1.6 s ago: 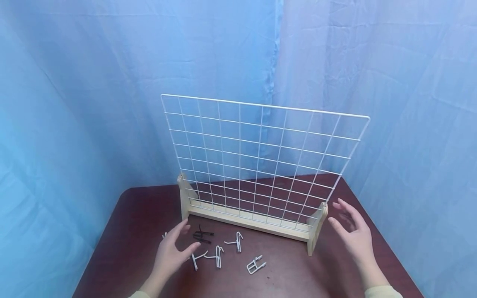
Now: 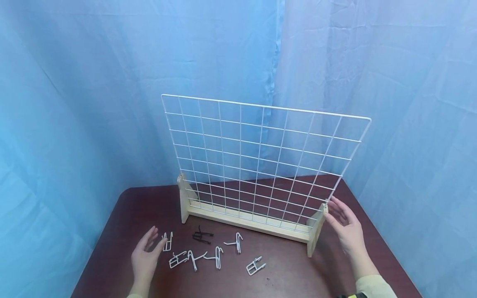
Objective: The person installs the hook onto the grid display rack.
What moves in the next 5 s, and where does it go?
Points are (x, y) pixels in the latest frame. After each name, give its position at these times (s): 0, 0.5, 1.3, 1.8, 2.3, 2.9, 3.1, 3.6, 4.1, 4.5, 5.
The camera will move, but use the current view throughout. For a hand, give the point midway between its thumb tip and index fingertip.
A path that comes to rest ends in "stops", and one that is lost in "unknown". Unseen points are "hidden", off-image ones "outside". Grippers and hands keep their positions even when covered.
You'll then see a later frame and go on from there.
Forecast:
white metal hook: (168, 242) (168, 242) (167, 241) (167, 242) (168, 242) (169, 239) (170, 237) (173, 229) (181, 219) (185, 212) (189, 201)
left hand: (165, 231) (166, 231) (169, 235) (168, 235) (167, 236) (168, 233) (168, 230) (171, 225) (177, 216) (181, 210) (185, 200)

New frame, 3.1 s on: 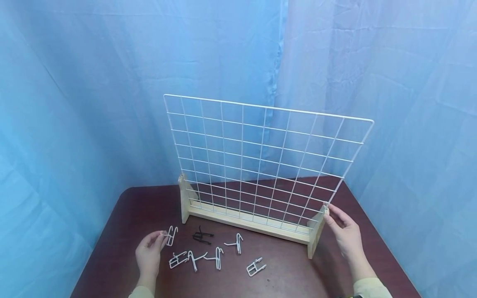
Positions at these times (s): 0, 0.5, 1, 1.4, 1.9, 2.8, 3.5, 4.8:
white metal hook: (171, 237) (175, 229) (182, 219) (186, 212) (191, 201) (196, 178) (197, 161) (197, 153)
left hand: (168, 230) (171, 225) (177, 216) (182, 210) (185, 200) (191, 178) (191, 161) (194, 154)

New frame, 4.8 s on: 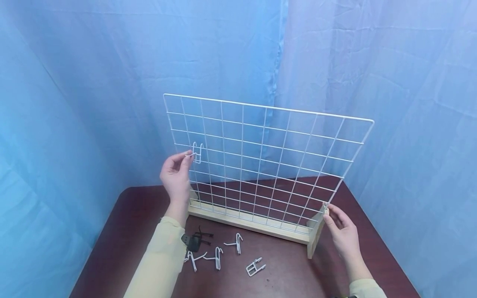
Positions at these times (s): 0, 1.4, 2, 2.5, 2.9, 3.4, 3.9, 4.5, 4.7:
left hand: (194, 153) (195, 161) (196, 166) (195, 178) (198, 192) (199, 205) (195, 212) (185, 220) (182, 222)

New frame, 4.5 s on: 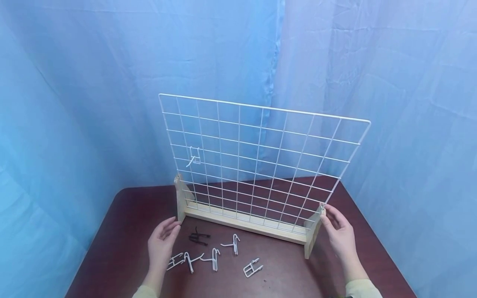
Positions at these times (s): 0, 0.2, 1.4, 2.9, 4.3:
left hand: (181, 221) (178, 223) (173, 242) (178, 253) (174, 249)

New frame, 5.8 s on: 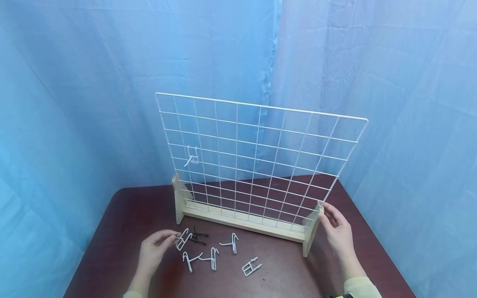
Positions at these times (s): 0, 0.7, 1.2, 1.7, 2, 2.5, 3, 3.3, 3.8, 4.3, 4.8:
white metal hook: (183, 239) (194, 227) (202, 219) (207, 209) (209, 201) (209, 194) (208, 184) (209, 178) (209, 170) (208, 164) (207, 159)
left hand: (179, 234) (191, 222) (198, 214) (203, 205) (204, 198) (204, 191) (205, 182) (205, 178) (205, 170) (205, 164) (204, 159)

